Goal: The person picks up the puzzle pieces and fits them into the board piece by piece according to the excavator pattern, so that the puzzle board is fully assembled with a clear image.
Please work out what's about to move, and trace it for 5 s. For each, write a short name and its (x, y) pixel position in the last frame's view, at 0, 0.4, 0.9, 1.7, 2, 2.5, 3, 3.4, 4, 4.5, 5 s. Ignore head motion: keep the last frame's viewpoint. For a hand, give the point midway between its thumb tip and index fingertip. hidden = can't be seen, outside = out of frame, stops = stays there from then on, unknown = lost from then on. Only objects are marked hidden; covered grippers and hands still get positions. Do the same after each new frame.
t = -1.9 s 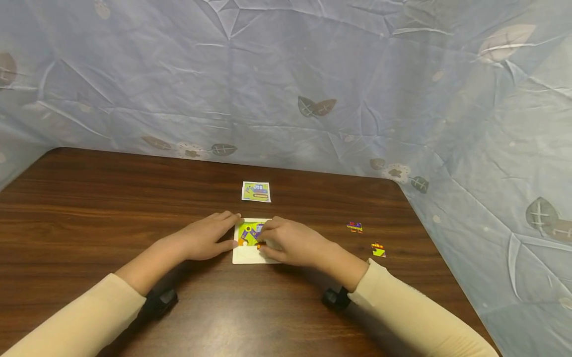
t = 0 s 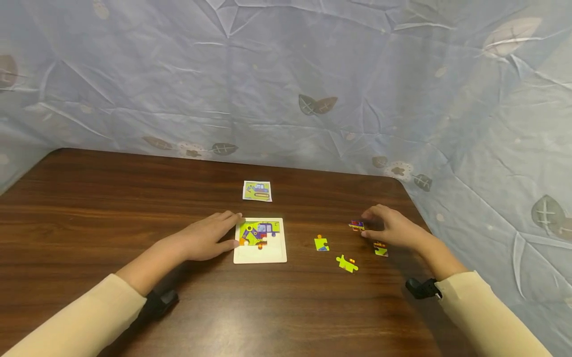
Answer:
purple puzzle piece with striped band: (357, 226) (357, 226) (357, 226) (342, 223) (310, 228) (278, 239) (273, 237) stops
right hand: (360, 226) (361, 229) (362, 229) (347, 227) (317, 232) (286, 240) (280, 241) (279, 240) (272, 245) stops

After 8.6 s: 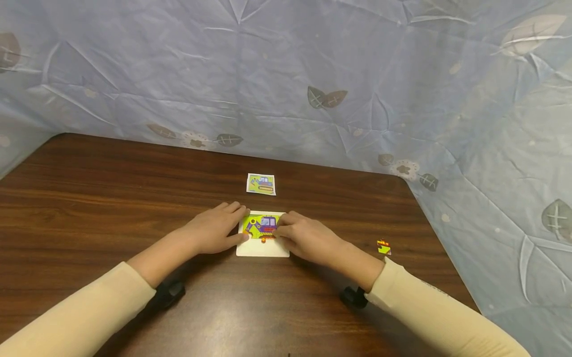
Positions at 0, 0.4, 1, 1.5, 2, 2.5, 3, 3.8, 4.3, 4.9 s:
green puzzle piece with blue corner: hidden hidden hidden (325, 240) (325, 240) (325, 240) (323, 241) (286, 244) (255, 247) (250, 245)
right hand: (277, 238) (276, 240) (280, 241) (325, 241) (329, 242) (328, 243) (328, 244) (290, 244) (262, 248) (257, 246)

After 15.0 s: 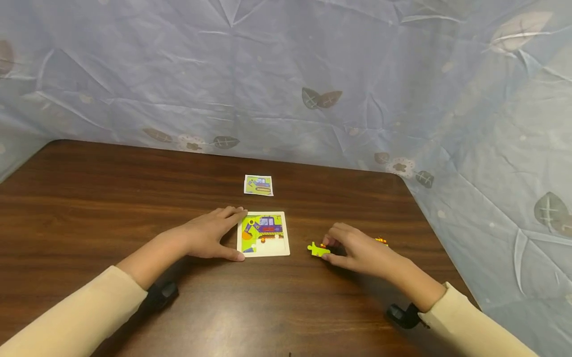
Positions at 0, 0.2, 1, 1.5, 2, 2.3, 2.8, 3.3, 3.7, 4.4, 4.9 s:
green puzzle piece with two tabs and orange tip: (318, 250) (303, 249) (267, 247) (263, 246) stops
right hand: (323, 253) (307, 251) (272, 247) (269, 247) (265, 247) (264, 254) (267, 252) (267, 252) (266, 245) (266, 248) (266, 250)

